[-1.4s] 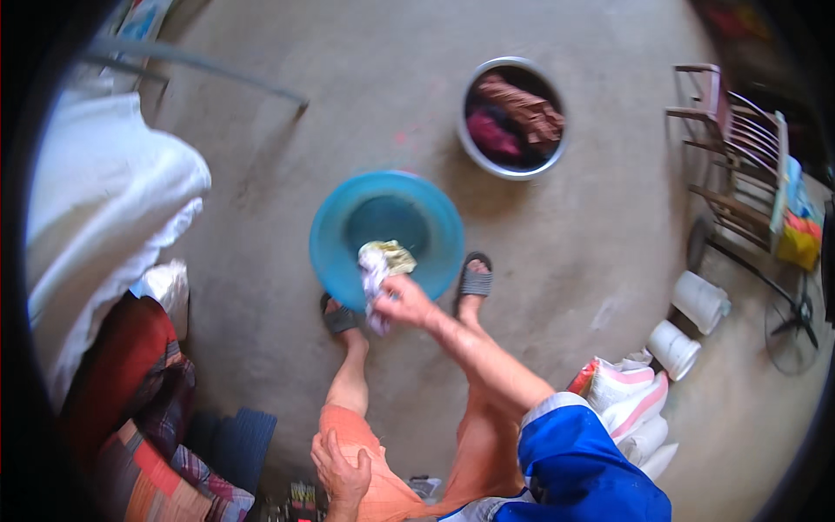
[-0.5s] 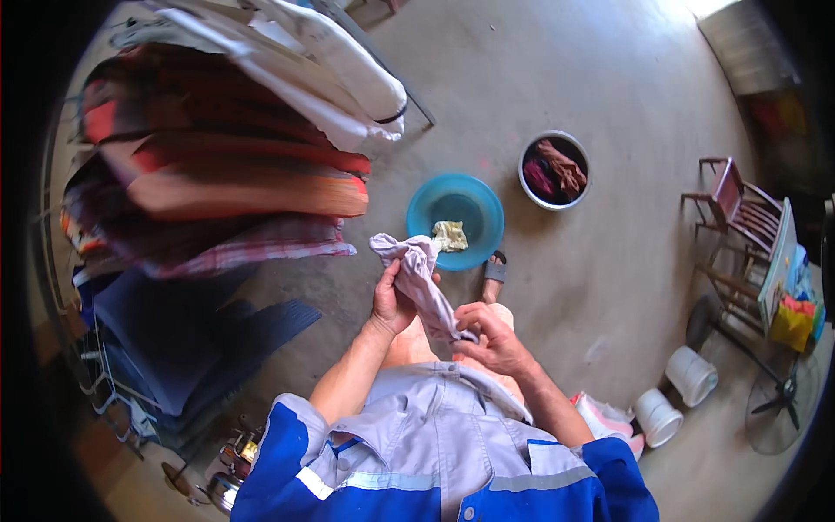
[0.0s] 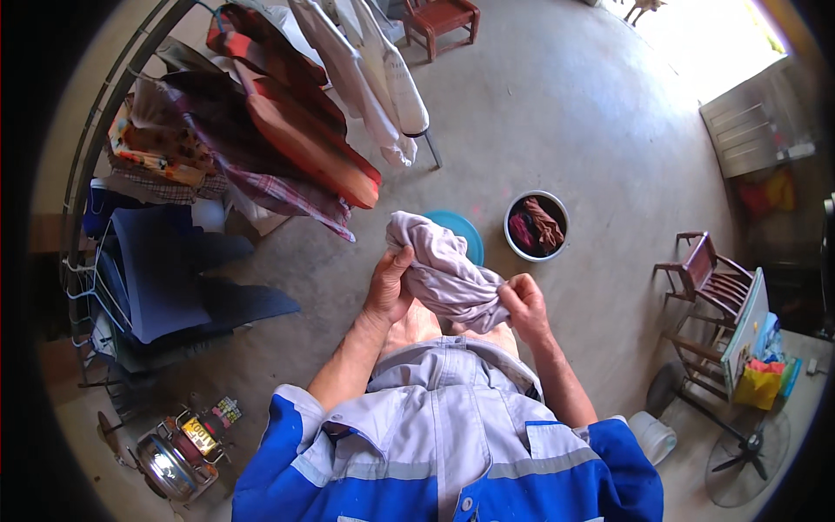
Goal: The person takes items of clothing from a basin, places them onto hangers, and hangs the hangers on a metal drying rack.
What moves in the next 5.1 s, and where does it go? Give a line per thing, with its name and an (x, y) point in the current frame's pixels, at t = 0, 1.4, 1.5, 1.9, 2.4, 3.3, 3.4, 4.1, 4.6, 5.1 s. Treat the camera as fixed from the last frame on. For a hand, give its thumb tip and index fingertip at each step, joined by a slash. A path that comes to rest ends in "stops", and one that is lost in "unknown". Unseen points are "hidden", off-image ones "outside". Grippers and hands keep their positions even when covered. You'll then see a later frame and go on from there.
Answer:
pale pink underwear: (446, 274) (433, 279) (435, 279) (454, 288) (442, 303) (389, 278) (387, 278) (382, 276) (434, 272) (441, 283)
left hand: (404, 250)/(422, 234) (353, 270)/(366, 259) (354, 266)/(368, 258) (412, 283)/(408, 269) (447, 316)/(445, 304) (330, 265)/(339, 258) (326, 263)/(336, 255) (291, 248)/(302, 241) (327, 274)/(329, 263) (352, 283)/(358, 278)
right hand: (499, 292)/(505, 294) (524, 251)/(517, 240) (531, 254)/(523, 241) (476, 285)/(471, 272) (450, 314)/(446, 291) (462, 296)/(466, 287) (458, 297)/(464, 292) (478, 279)/(469, 270) (517, 259)/(493, 251) (514, 292)/(509, 274)

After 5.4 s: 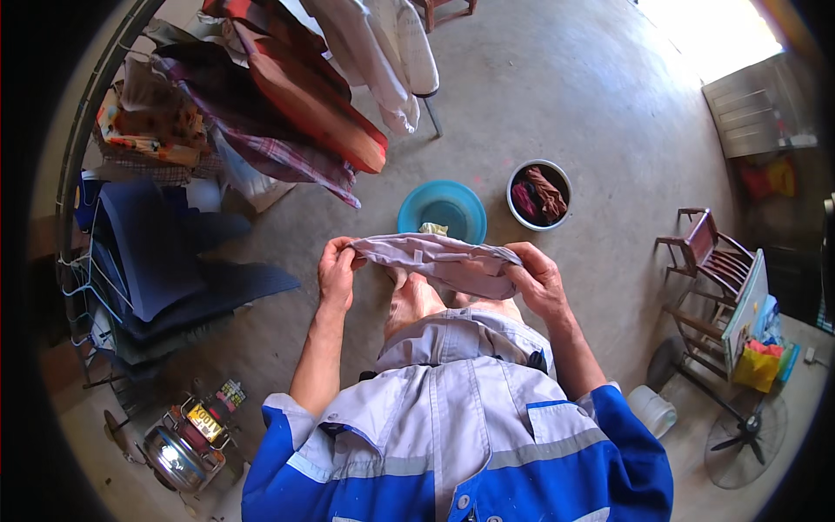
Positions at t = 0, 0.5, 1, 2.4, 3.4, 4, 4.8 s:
pale pink underwear: (441, 262) (465, 256) (461, 253) (466, 261) (407, 267) (433, 260) (443, 269)
left hand: (354, 248)/(354, 239) (454, 294)/(460, 260) (438, 254)/(441, 247) (412, 262)/(411, 241) (373, 311)/(394, 309) (381, 326)/(390, 318) (372, 289)/(382, 262)
right hand: (507, 263)/(499, 251) (453, 270)/(453, 239) (491, 240)/(492, 227) (530, 243)/(526, 231) (453, 276)/(447, 266) (491, 246)/(489, 241) (510, 262)/(509, 255)

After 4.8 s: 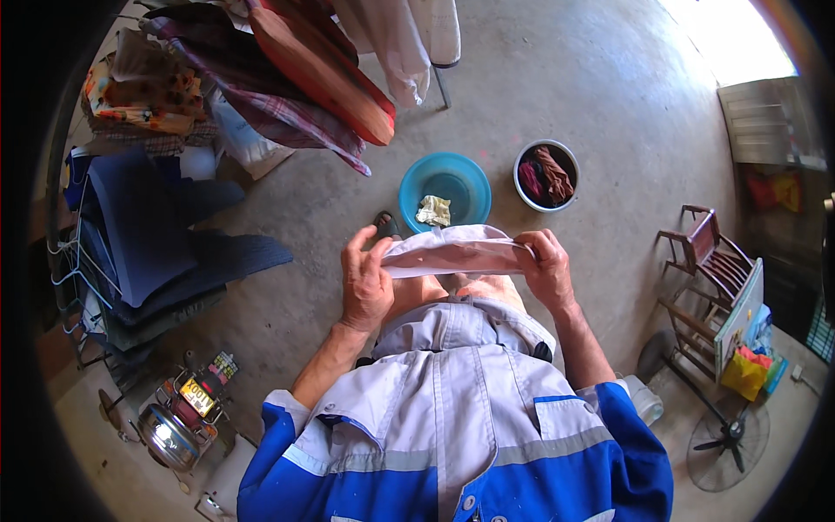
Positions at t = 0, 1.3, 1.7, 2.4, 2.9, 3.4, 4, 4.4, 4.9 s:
pale pink underwear: (454, 252) (448, 220) (453, 180) (473, 182) (482, 168) (470, 208) (485, 173) (477, 252) (486, 264)
left hand: (377, 269)/(389, 242) (365, 207)/(369, 199) (365, 149)/(373, 138) (351, 148)/(353, 133) (398, 174)/(400, 169) (386, 214)/(380, 218) (391, 183)/(385, 178) (415, 269)/(411, 267) (413, 249)/(406, 249)
right hand: (524, 248)/(524, 240) (530, 225)/(528, 221) (534, 180)/(530, 179) (578, 157)/(577, 153) (569, 136)/(558, 126) (558, 184)/(556, 177) (621, 167)/(614, 148) (551, 256)/(553, 255) (562, 258)/(558, 247)

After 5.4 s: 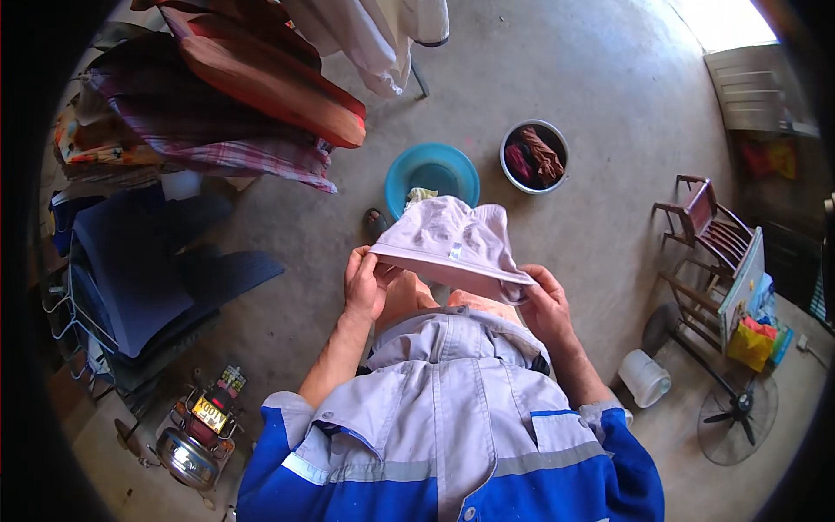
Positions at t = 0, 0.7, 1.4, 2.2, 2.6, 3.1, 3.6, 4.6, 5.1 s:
pale pink underwear: (453, 248) (450, 262) (463, 267) (444, 280) (457, 272) (454, 259) (444, 236) (446, 257) (419, 245)
left hand: (372, 253)/(377, 248) (371, 244)/(396, 243) (420, 275)/(421, 258) (397, 253)/(425, 250) (379, 253)/(407, 251) (364, 307)/(362, 298) (376, 270)/(381, 254) (371, 274)/(373, 267) (394, 265)/(401, 253)
right hand: (526, 284)/(518, 272) (528, 256)/(511, 258) (530, 248)/(511, 252) (499, 282)/(496, 277) (546, 247)/(516, 241) (544, 298)/(542, 291) (537, 270)/(534, 264) (524, 293)/(518, 283) (473, 315)/(461, 301)

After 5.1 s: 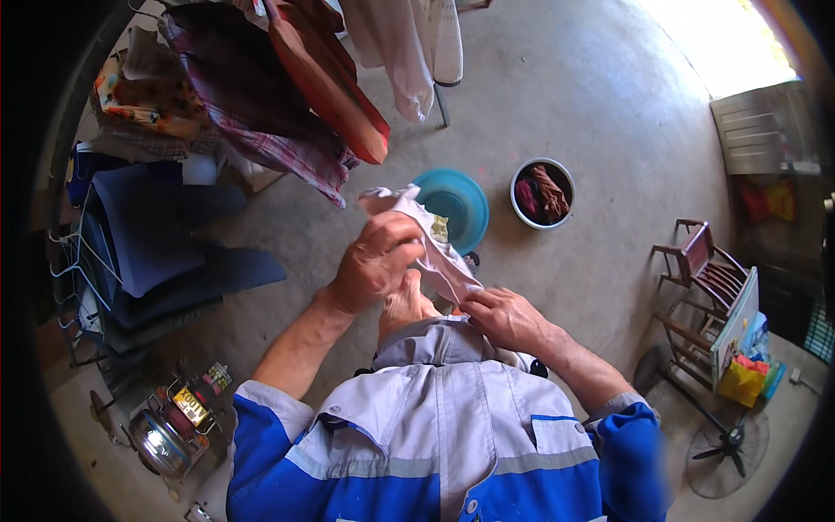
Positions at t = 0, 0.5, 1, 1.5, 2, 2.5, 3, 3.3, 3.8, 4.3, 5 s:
pale pink underwear: (433, 248) (468, 246) (486, 266) (494, 251) (456, 225) (460, 202) (464, 175) (465, 208) (427, 307) (347, 360) (275, 401)
left hand: (409, 261)/(419, 248) (457, 304)/(458, 298) (442, 261)/(444, 239) (462, 241)/(458, 224) (368, 219)/(380, 201) (384, 181)/(386, 165) (378, 177)/(380, 163) (391, 241)/(397, 230) (371, 338)/(373, 321) (328, 412)/(329, 392) (277, 421)/(273, 409)
right hand: (475, 322)/(464, 308) (462, 302)/(468, 267) (511, 267)/(513, 254) (518, 262)/(525, 240) (532, 244)/(547, 235) (539, 196)/(549, 199) (548, 158)/(544, 154) (533, 196)/(532, 190) (480, 255)/(475, 248) (386, 314)/(386, 304) (135, 280)/(135, 258)

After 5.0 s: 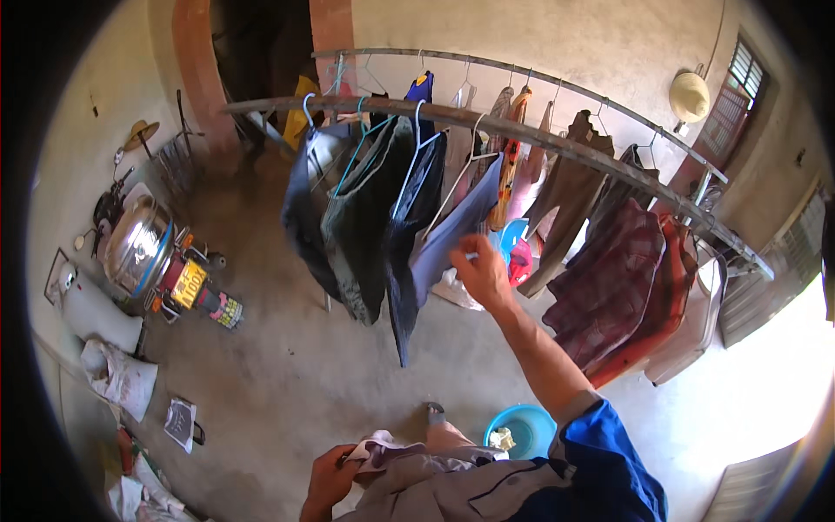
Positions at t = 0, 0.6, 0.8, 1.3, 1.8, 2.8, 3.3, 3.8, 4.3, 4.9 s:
pale pink underwear: (378, 450) (378, 396) (377, 390) (345, 384) (309, 375) (269, 290) (251, 253) (229, 250) (236, 239) (245, 244)
hanger with blue-gray shorts: (454, 228) (479, 235) (511, 254) (566, 262) (523, 242) stops
thin pale wire hanger: (337, 78) (337, 78) (337, 78) (337, 78) (337, 78) (337, 78) (337, 78) (337, 78) (339, 93) (325, 159)
left hand: (357, 462)/(361, 450) (350, 411)/(354, 401) (350, 401)/(355, 389) (325, 393)/(334, 383) (288, 391)/(296, 381) (248, 297)/(253, 295) (233, 260)/(243, 257) (219, 252)/(226, 248) (221, 237)/(228, 243) (230, 245)/(238, 246)
right hand: (451, 257)/(462, 248) (494, 214)/(496, 205) (547, 227)/(544, 219) (595, 238)/(603, 226) (303, 273)/(298, 253) (291, 263)/(300, 242) (300, 172)/(309, 166) (330, 101)/(340, 98) (346, 89)/(351, 90) (339, 160)/(344, 157)

